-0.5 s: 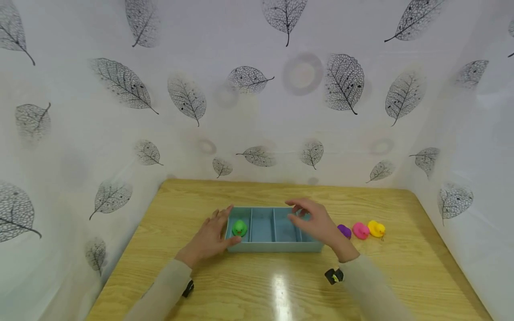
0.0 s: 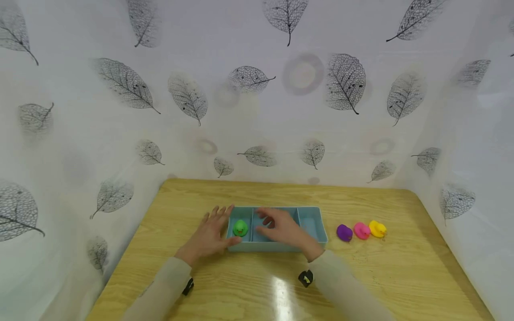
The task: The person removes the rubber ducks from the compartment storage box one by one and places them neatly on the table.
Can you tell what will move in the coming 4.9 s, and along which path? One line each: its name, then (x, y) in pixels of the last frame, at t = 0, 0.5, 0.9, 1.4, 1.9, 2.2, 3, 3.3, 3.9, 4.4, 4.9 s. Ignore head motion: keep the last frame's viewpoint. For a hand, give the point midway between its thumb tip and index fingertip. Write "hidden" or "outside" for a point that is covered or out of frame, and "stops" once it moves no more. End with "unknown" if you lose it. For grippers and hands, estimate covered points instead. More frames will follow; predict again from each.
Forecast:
green rubber duck: (240, 228) (240, 228) (240, 228) (240, 229) (240, 228) (240, 225) (240, 223) (239, 223) (242, 218) (247, 211) (260, 204)
right hand: (255, 220) (245, 224) (242, 223) (240, 227) (240, 227) (239, 225) (238, 223) (238, 223) (241, 217) (244, 211) (259, 204)

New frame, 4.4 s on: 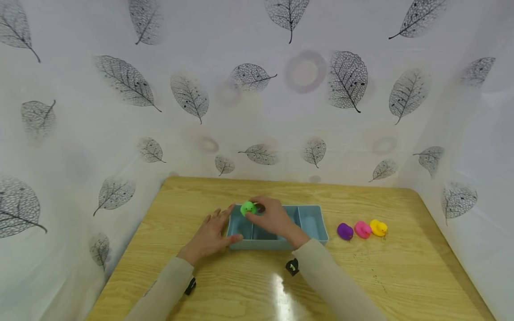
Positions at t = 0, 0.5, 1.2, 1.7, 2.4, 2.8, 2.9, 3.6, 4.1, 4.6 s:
green rubber duck: (248, 209) (261, 202) (293, 197) (320, 199) (361, 200) (380, 206) (383, 207) (395, 215) (396, 224) (393, 225)
right hand: (245, 209) (259, 202) (293, 198) (320, 199) (361, 201) (381, 206) (384, 208) (398, 217) (399, 224) (395, 225)

